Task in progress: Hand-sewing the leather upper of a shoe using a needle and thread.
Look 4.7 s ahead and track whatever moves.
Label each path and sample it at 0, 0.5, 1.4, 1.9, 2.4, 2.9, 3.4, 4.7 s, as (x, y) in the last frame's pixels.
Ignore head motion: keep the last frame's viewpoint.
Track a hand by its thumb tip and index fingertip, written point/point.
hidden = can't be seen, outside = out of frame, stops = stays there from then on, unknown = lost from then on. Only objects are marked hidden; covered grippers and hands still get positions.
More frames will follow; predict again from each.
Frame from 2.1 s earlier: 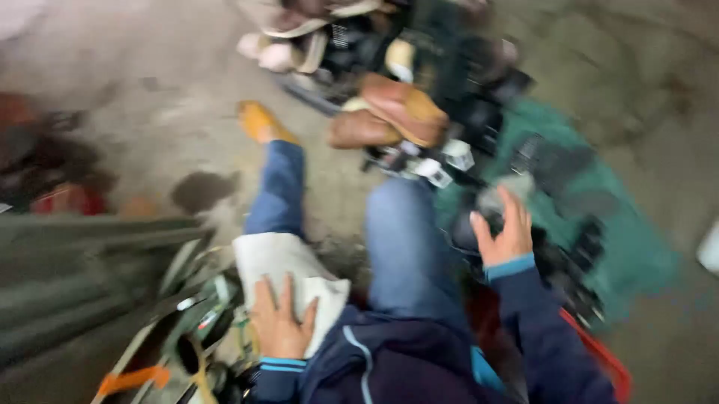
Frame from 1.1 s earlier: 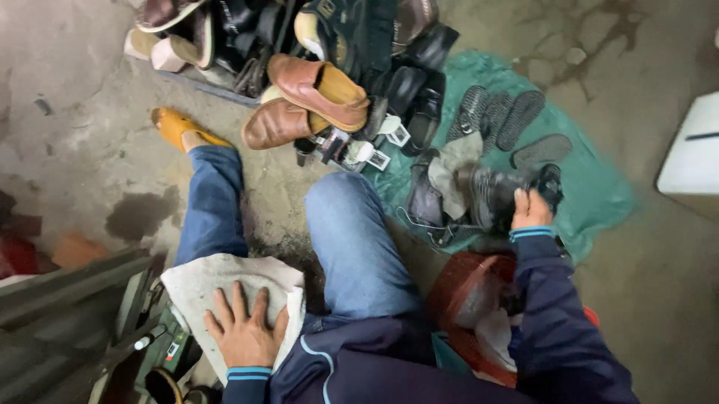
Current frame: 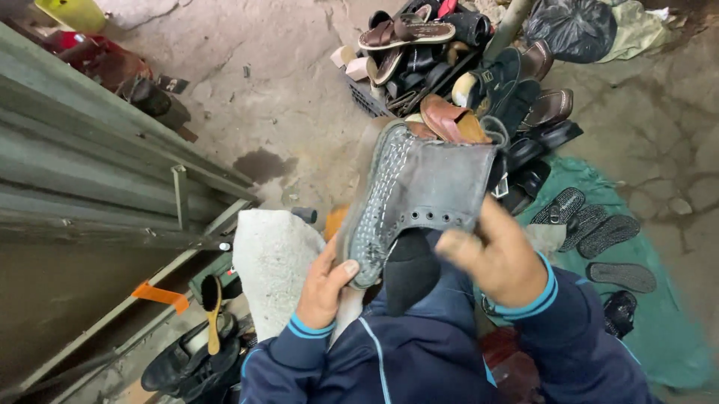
black leather boot: (410, 196) (364, 228) (331, 228) (325, 213) (322, 209) (342, 217) (328, 214) (357, 223)
wooden-handled sewing awl: hidden hidden hidden (367, 290) (367, 290) (367, 290) (367, 290) (320, 291)
white thread: hidden hidden (334, 221) (334, 215) (331, 209) (370, 216) (402, 222) hidden
left hand: (351, 261)/(347, 221) (318, 243)/(313, 207) (292, 209)/(297, 188) (284, 196)/(278, 180) (286, 198)/(281, 179) (317, 198)/(321, 185) (281, 176)/(290, 188) (316, 261)/(322, 241)
right hand: (442, 233)/(440, 196) (369, 251)/(363, 197) (359, 280)/(362, 230) (349, 222)/(342, 221) (343, 194)/(342, 194) (354, 168)/(343, 170) (452, 214)/(448, 204) (373, 254)/(363, 241)

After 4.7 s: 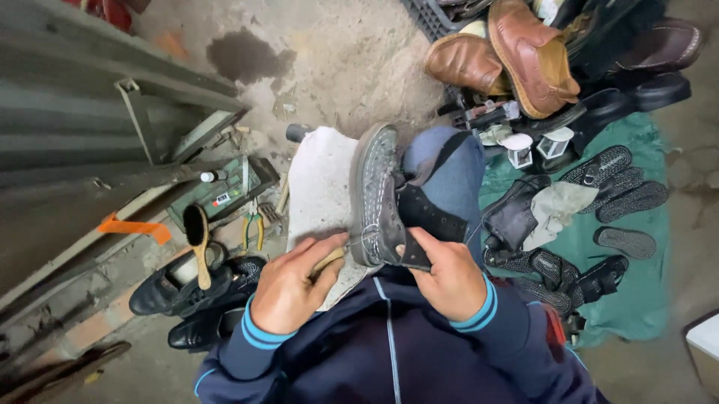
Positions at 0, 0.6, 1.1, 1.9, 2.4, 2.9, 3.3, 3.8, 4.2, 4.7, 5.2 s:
wooden-handled sewing awl: (328, 259) (330, 251) (360, 238) hidden hidden (304, 244) (325, 248) (347, 266) (351, 311) (340, 260) (370, 250)
white thread: hidden (427, 234) (375, 227) hidden hidden (357, 228) (446, 209) (374, 232) (372, 257) (452, 232) (442, 225)
left hand: (338, 261)/(347, 235) (343, 244)/(350, 232) (362, 236)/(365, 234) (370, 228)/(364, 233) (373, 225)/(362, 235) (335, 240)/(297, 248) (343, 243)/(323, 253) (359, 253)/(347, 254) (374, 297)/(341, 311) (355, 255)/(335, 262) (380, 233)/(379, 227)
right hand: (409, 255)/(398, 235) (448, 232)/(435, 234) (425, 215)/(415, 207) (415, 216)/(400, 207) (412, 233)/(394, 211) (430, 227)/(413, 201) (514, 197)/(517, 177) (396, 238)/(402, 218) (397, 220)/(399, 207) (501, 213)/(512, 240) (469, 221)/(468, 216)

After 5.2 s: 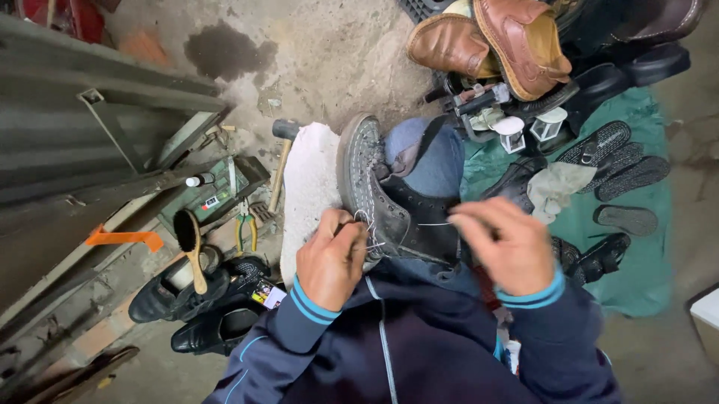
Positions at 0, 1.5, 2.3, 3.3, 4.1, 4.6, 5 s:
black leather boot: (382, 200) (380, 202) (382, 198) (375, 182) (381, 187) stops
wooden-handled sewing awl: (362, 248) (344, 265) (368, 260) hidden (349, 234) (355, 232) hidden
white thread: (427, 224) (372, 235) (446, 229) (349, 225) stops
left hand: (365, 236)/(363, 230) (358, 265)/(363, 250) (362, 254)/(369, 252) (314, 255)/(317, 219) (333, 251)/(357, 232) (339, 252)/(364, 231) (348, 244)/(373, 222)
right hand: (455, 220)/(454, 213) (424, 230)/(406, 214) (497, 195)/(498, 221) (388, 215)/(388, 199) (406, 221)/(396, 215) (401, 218)/(386, 205) (397, 213)/(389, 212)

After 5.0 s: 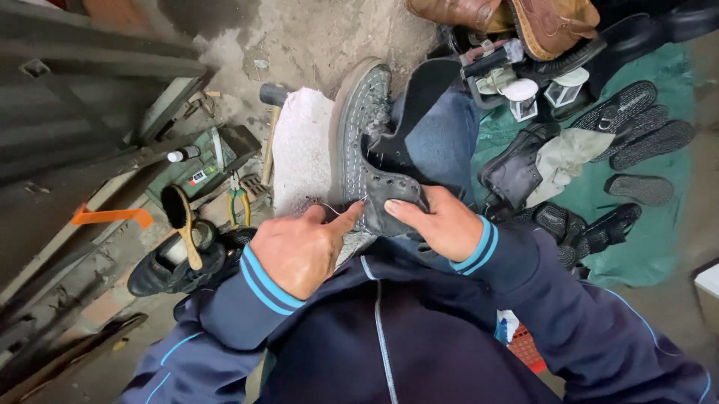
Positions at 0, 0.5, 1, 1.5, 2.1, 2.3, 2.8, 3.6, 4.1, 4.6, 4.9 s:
black leather boot: (375, 166) (382, 155) (375, 167) (372, 170) (374, 170) (374, 170) (371, 167) (375, 164) (362, 174) stops
wooden-handled sewing awl: hidden hidden hidden hidden (339, 201) (336, 205) (342, 200) (233, 236) (286, 227) (301, 229) (321, 297)
white thread: (337, 210) (364, 205) (394, 199) (429, 192) (413, 194) (356, 197) (354, 194) (315, 209) (341, 196) (347, 203) (347, 228)
left hand: (334, 234)/(361, 209) (352, 220)/(375, 195) (338, 224)/(366, 202) (324, 221)/(343, 195) (325, 207)/(334, 205) (335, 210)/(335, 205) (338, 203)/(333, 210) (273, 232)/(227, 251) (309, 221)/(306, 211) (325, 223)/(328, 221) (349, 275)/(319, 295)
right hand: (387, 201)/(379, 198) (393, 189)/(384, 186) (383, 200)/(379, 193) (482, 163)/(478, 151) (461, 180)/(439, 184) (424, 181)/(412, 170) (374, 198)/(371, 183) (406, 191)/(410, 205) (441, 207)/(421, 163) (370, 191)/(368, 173) (373, 188)/(375, 179)

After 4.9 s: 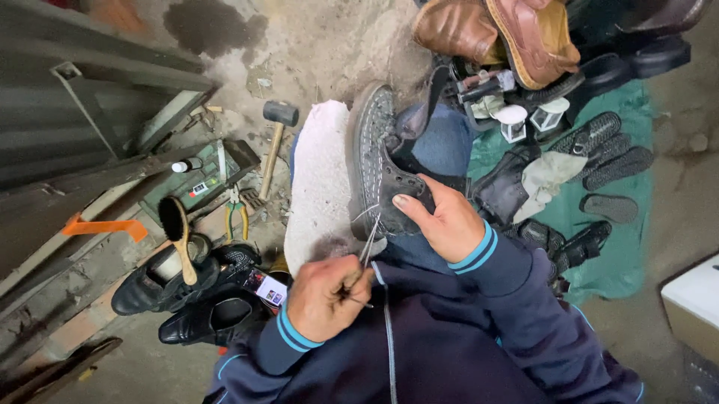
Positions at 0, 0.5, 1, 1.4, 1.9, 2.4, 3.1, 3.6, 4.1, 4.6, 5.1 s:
black leather boot: (388, 175) (392, 179) (394, 177) (396, 175) (396, 175) (396, 175) (397, 178) (394, 176) (393, 175) (392, 171) (402, 175)
wooden-handled sewing awl: (348, 296) (349, 224) (338, 244) (341, 246) (381, 250) (344, 246) (373, 232) (376, 229) hidden hidden hidden
white thread: (371, 230) (451, 208) (369, 213) (465, 189) (460, 196) (378, 220) (367, 212) stops
left hand: (374, 275)/(346, 294) (366, 226)/(353, 212) (359, 235)/(361, 233) (366, 239)/(371, 238) (374, 242)/(388, 229) (361, 235)/(366, 223) (351, 264)/(369, 230) (353, 261)/(373, 226) (363, 245)/(389, 219) (368, 241)/(392, 214) (372, 246)/(394, 216)
right hand: (399, 192)/(397, 184) (472, 193)/(483, 210) (441, 209)/(444, 213) (516, 182)/(524, 183) (531, 140)/(523, 164) (434, 245)/(440, 182) (412, 217)/(410, 189) (413, 215)/(410, 194) (410, 217)/(403, 201) (409, 217)/(401, 206) (414, 218)/(408, 201)

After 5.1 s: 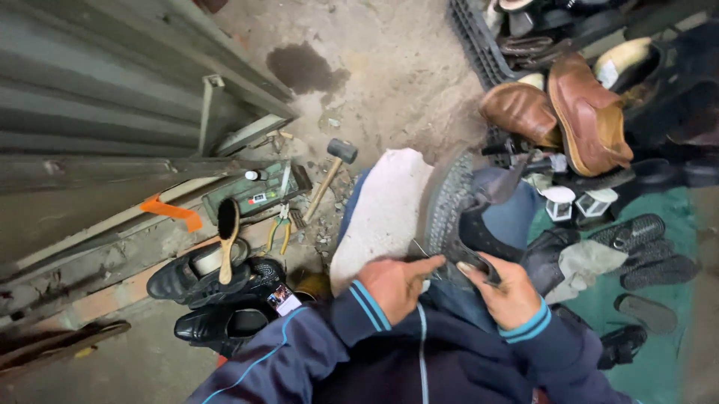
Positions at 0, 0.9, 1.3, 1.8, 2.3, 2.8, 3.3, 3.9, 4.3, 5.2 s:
black leather boot: (458, 224) (472, 222) (480, 220) (474, 219) (468, 225) (460, 228) stops
wooden-handled sewing awl: hidden hidden hidden hidden hidden hidden (423, 259) (423, 261) (395, 262) (329, 266)
white thread: (420, 247) (420, 247) (420, 247) (420, 247) (420, 247) (567, 211) (428, 257) (428, 260) (417, 259) (389, 256)
left hand: (418, 282)/(444, 260) (427, 270)/(446, 251) (422, 278)/(445, 252) (418, 271)/(439, 252) (428, 273)/(444, 258) (418, 272)/(439, 256) (413, 267)/(425, 258) (416, 266)/(419, 261) (420, 260)/(415, 259) (365, 260)/(323, 278)
right hand: (460, 266)/(458, 249) (473, 271)/(476, 263) (468, 263)/(477, 256) (475, 264)/(484, 259) (481, 272)/(492, 279) (595, 233)/(613, 221) (495, 261)/(492, 269) (481, 260)/(472, 263) (447, 260)/(437, 247) (474, 259)/(456, 245)

